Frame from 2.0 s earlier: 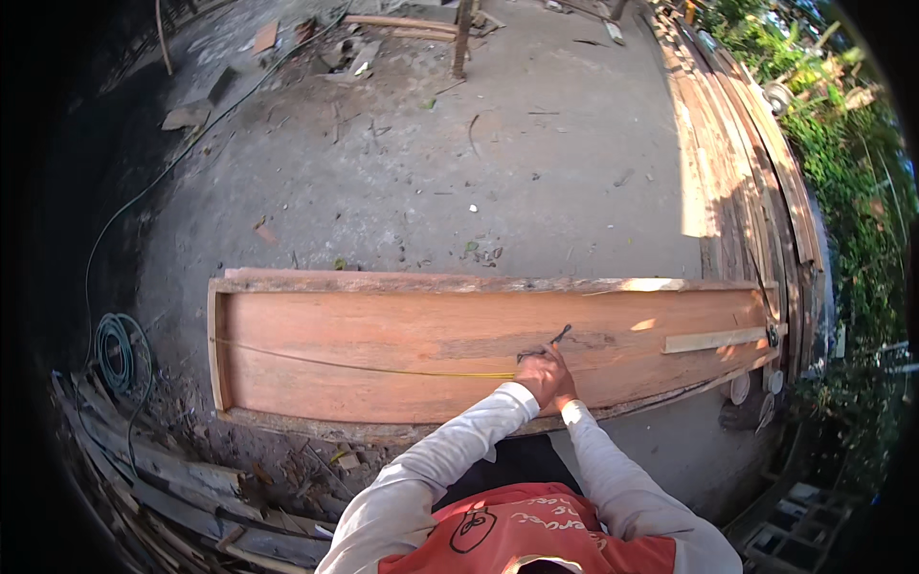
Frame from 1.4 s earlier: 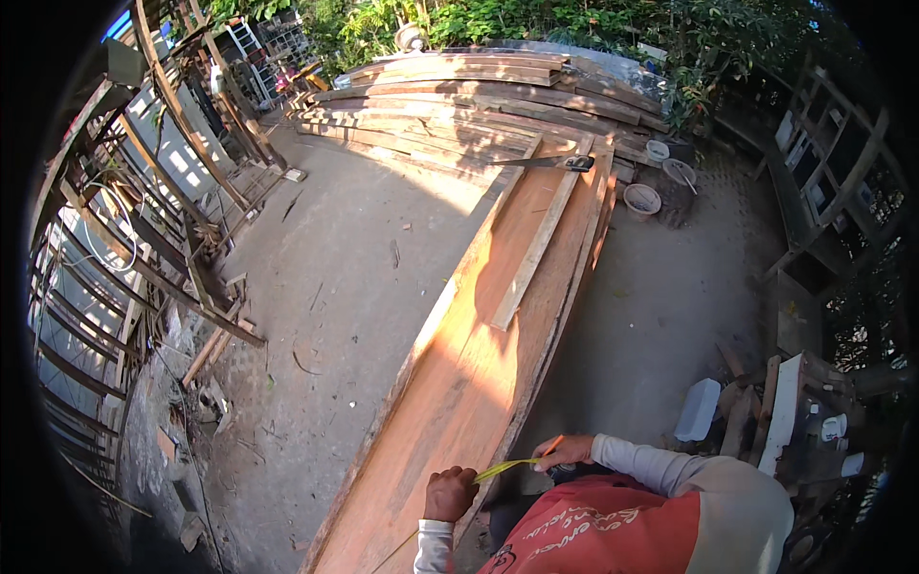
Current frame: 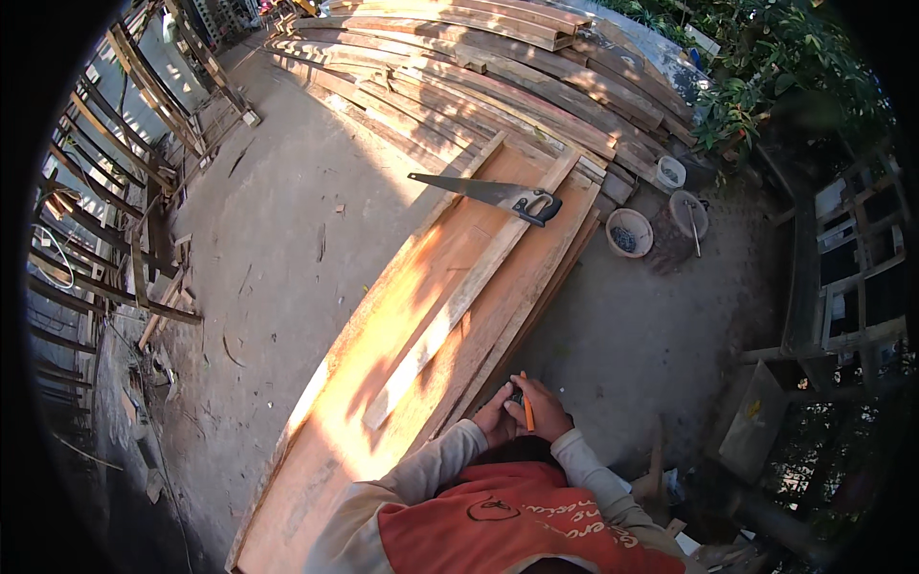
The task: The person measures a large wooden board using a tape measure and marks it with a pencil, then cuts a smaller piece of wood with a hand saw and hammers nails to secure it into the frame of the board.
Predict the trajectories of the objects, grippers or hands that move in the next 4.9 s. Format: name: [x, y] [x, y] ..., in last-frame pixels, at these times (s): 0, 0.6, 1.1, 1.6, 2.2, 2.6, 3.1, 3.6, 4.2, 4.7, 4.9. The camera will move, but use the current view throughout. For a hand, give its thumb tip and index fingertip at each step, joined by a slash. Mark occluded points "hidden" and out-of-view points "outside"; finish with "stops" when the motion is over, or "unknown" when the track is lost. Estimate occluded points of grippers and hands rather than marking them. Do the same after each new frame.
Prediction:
black tape measure: [515, 397] [498, 315] [526, 280] [547, 291] stops
orange carpenter pencil: [527, 409] [578, 233] [555, 179] [550, 185] [611, 180] [558, 220] [532, 255] [451, 419] [433, 488] [422, 533] [400, 549]
hand saw with black handle: [495, 194] [495, 194] [502, 190] [502, 197] [594, 160] [520, 206] [527, 217] [546, 212] stops
long wooden batten: [478, 277] [478, 277] [478, 277] [503, 285] [486, 289] [448, 345] [459, 424] [512, 438] [540, 453] [511, 500] [475, 507]
left hand: [516, 390]/[533, 396] [525, 279]/[507, 274] [546, 235]/[522, 232] [527, 229]/[506, 212] [499, 252]/[474, 240] [481, 331]/[445, 327] [472, 427]/[443, 433] [505, 498]/[487, 492] [554, 528]/[530, 530] outside outside
right hand: [512, 402]/[519, 378] [573, 226]/[572, 232] [559, 182]/[557, 172] [551, 188]/[553, 178] [601, 180]/[610, 182] [555, 220]/[561, 212] [530, 257]/[536, 251] [438, 436]/[446, 429] [455, 459]/[466, 455] [418, 546]/[431, 539] [401, 563]/[413, 556]

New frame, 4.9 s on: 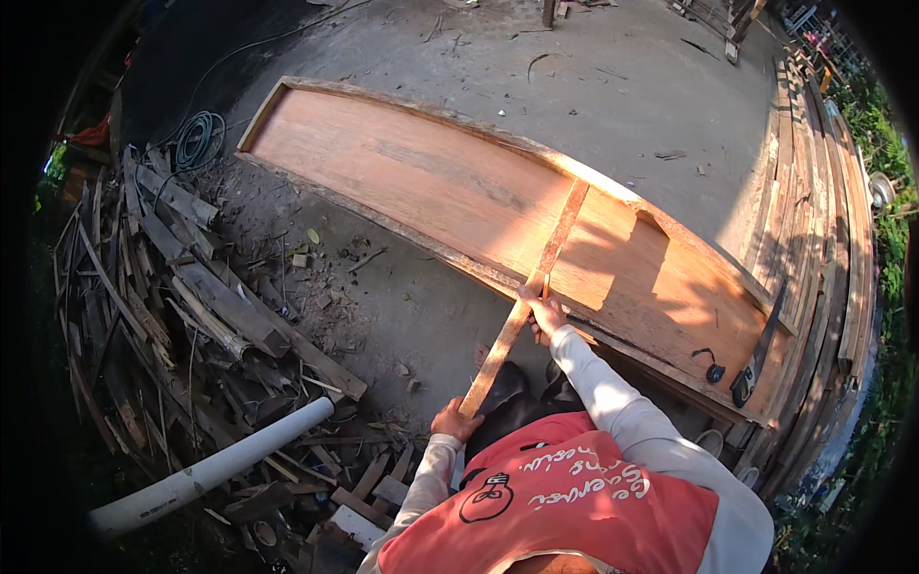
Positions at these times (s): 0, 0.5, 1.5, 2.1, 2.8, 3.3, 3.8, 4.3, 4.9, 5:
orange carpenter pencil: [546, 287] [532, 228] [622, 207] [610, 167] [628, 215] [622, 302] [614, 296] [619, 292] [632, 206] [627, 198]
long wooden batten: [508, 337] [503, 269] [535, 267] [512, 75] [572, 85] [616, 123] [612, 118] [608, 116] stops
left hand: [484, 420]/[464, 402] [480, 362]/[458, 347] [479, 301]/[474, 264] [520, 50]/[543, 32] [595, 75]/[589, 67] [640, 111]/[635, 107] [637, 111]/[632, 104] [632, 107]/[626, 100] stops
right hand: [522, 290]/[529, 303] [511, 226]/[516, 238] [610, 228]/[619, 206] [602, 181]/[609, 153] [616, 204]/[623, 207] [618, 295]/[617, 299] [609, 288]/[610, 292] [614, 284]/[615, 288] [633, 209]/[631, 207] [627, 201]/[626, 200]

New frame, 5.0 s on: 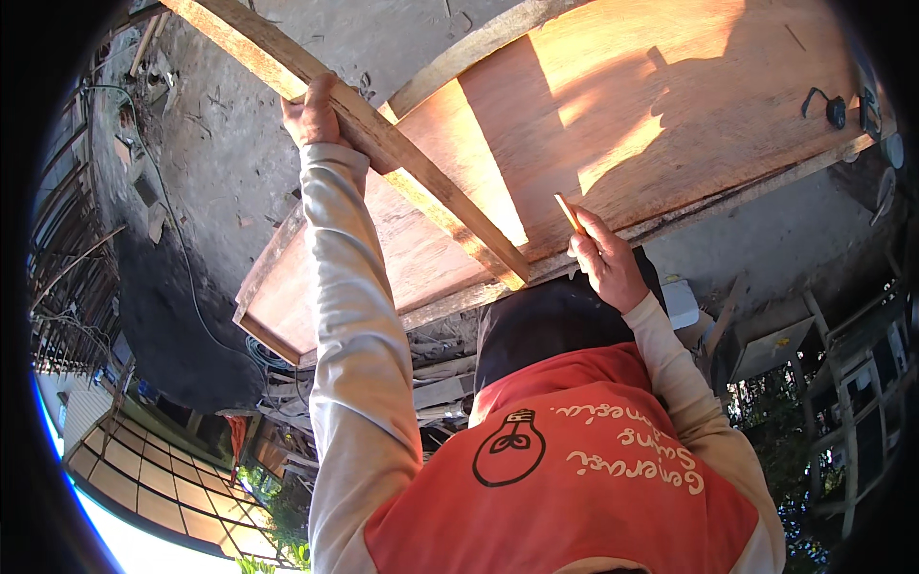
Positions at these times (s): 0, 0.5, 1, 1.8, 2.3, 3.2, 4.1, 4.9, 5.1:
orange carpenter pencil: [570, 215] [487, 148] [476, 123] [442, 115] [441, 117] [445, 117] [587, 146] stops
long wooden batten: [355, 122] [359, 124] [360, 104] [352, 93] [351, 93] [341, 95] [248, 471] [290, 449] [320, 435]
left hand: [329, 76]/[312, 75] [332, 77]/[316, 74] [344, 68]/[326, 66] [343, 62]/[326, 62] [344, 66]/[329, 65] [333, 64]/[315, 64] [212, 457]/[157, 409] [286, 457]/[280, 414] [309, 439]/[316, 392]
right hand: [577, 237]/[571, 210] [484, 172]/[479, 165] [469, 101]/[457, 105] [433, 88]/[432, 96] [434, 90]/[433, 97] [446, 91]/[444, 97] [428, 525]/[415, 477] [474, 502]/[458, 490] [487, 490]/[469, 475]

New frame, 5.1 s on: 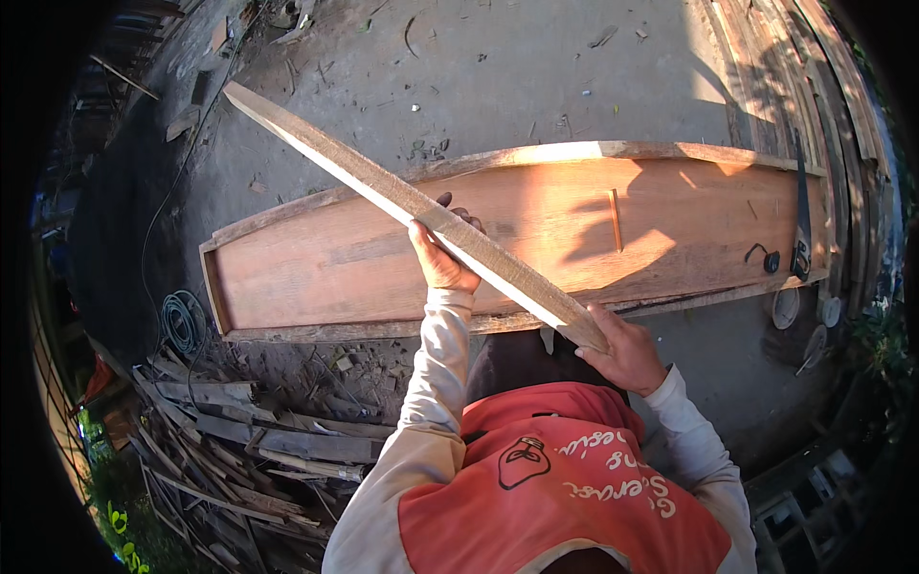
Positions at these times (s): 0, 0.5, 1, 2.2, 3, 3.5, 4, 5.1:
hand saw with black handle: [801, 212] [801, 212] [801, 212] [801, 212] [814, 205] [812, 194] [735, 204] [706, 200]
long wooden batten: [431, 222] [472, 286] [460, 286] [585, 228] [676, 144] [665, 148] [653, 158] [643, 154]
left hand: [408, 222]/[447, 195] [437, 274]/[461, 260] [466, 294]/[474, 308] [600, 228]/[577, 223] [696, 140]/[668, 127] [688, 142]/[664, 137] [680, 146]/[659, 141] [671, 136]/[650, 135]
right hand: [583, 352]/[592, 303] [599, 332]/[591, 295] [601, 313]/[585, 274] [770, 246]/[789, 231] [806, 258]/[817, 248] [818, 262]/[815, 254] [787, 279]/[780, 269] [750, 254]/[745, 254]

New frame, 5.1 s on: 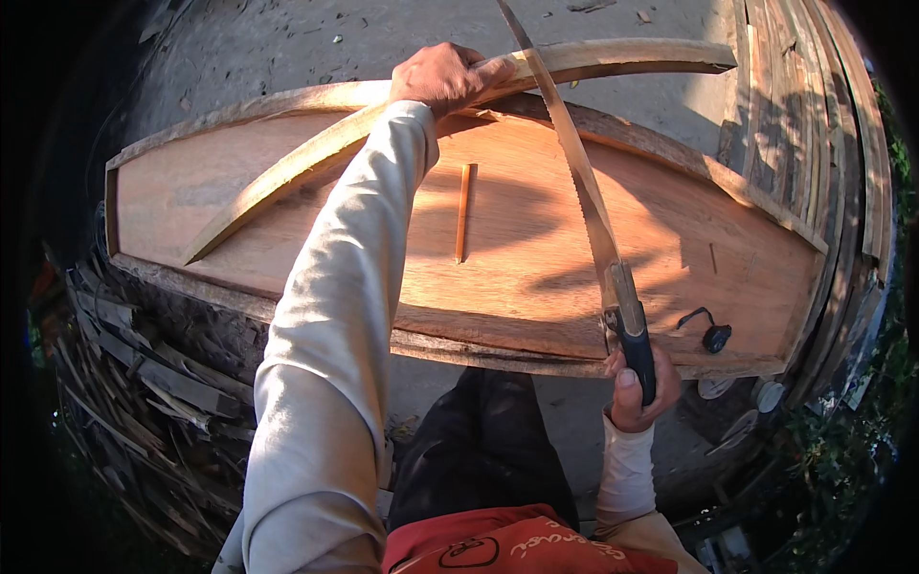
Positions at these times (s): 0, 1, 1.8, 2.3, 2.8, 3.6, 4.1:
hand saw with black handle: [593, 215] [563, 181] [564, 148] [585, 199] [610, 176] [567, 4] outside
long wooden batten: [438, 98] [411, 88] [405, 97] [398, 90] [404, 78] [419, 69] [405, 73]
left hand: [508, 64]/[479, 67] [495, 50]/[461, 60] [495, 93]/[463, 75] [489, 80]/[460, 66] [497, 75]/[466, 59] [500, 67]/[465, 56] [489, 66]/[456, 56]
right hand: [624, 369]/[621, 356] [611, 361]/[614, 355] [625, 326]/[622, 315] [641, 412]/[641, 398] [664, 402]/[662, 386] [659, 211]/[661, 229] [619, 188]/[633, 211]

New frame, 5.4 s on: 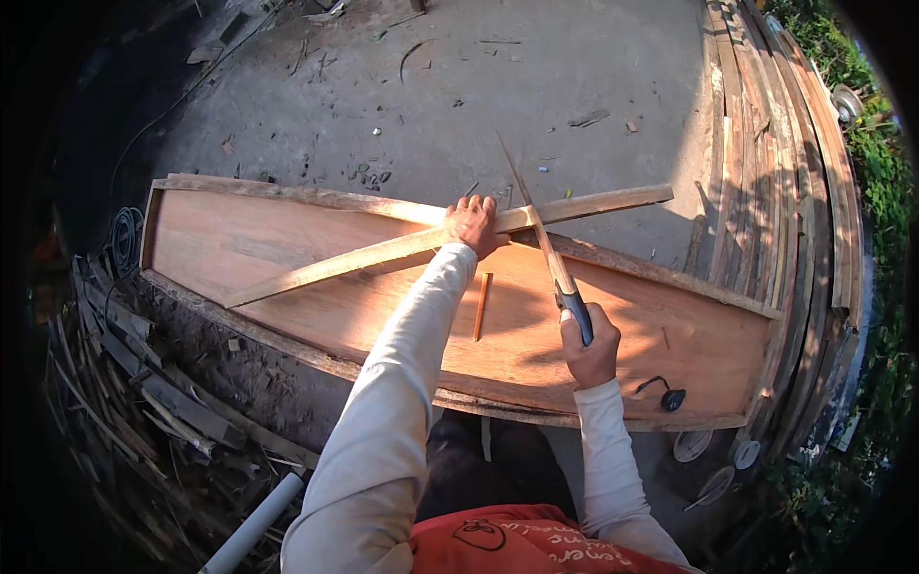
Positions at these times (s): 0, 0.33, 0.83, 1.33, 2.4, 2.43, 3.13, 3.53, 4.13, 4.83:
hand saw with black handle: [547, 247] [526, 266] [537, 319] [531, 331] [537, 309] [531, 296] [499, 221] [513, 224] [525, 286] [510, 230]
long wooden batten: [457, 234] [443, 254] [434, 240] [429, 234] [435, 226] [435, 225] [430, 217] [445, 233] [433, 227] [435, 219]
left hand: [502, 237]/[488, 211] [488, 261]/[470, 234] [476, 244]/[450, 229] [472, 238]/[447, 223] [476, 234]/[450, 218] [476, 234]/[449, 218] [469, 220]/[445, 208] [482, 235]/[456, 219] [473, 227]/[447, 211] [476, 227]/[449, 211]
right hand: [564, 315]/[569, 318] [549, 338]/[555, 345] [565, 441]/[570, 437] [545, 459]/[553, 455] [550, 416]/[561, 418] [546, 395]/[557, 399] [523, 305]/[534, 312] [528, 283]/[542, 297] [546, 389]/[556, 393] [529, 305]/[540, 316]

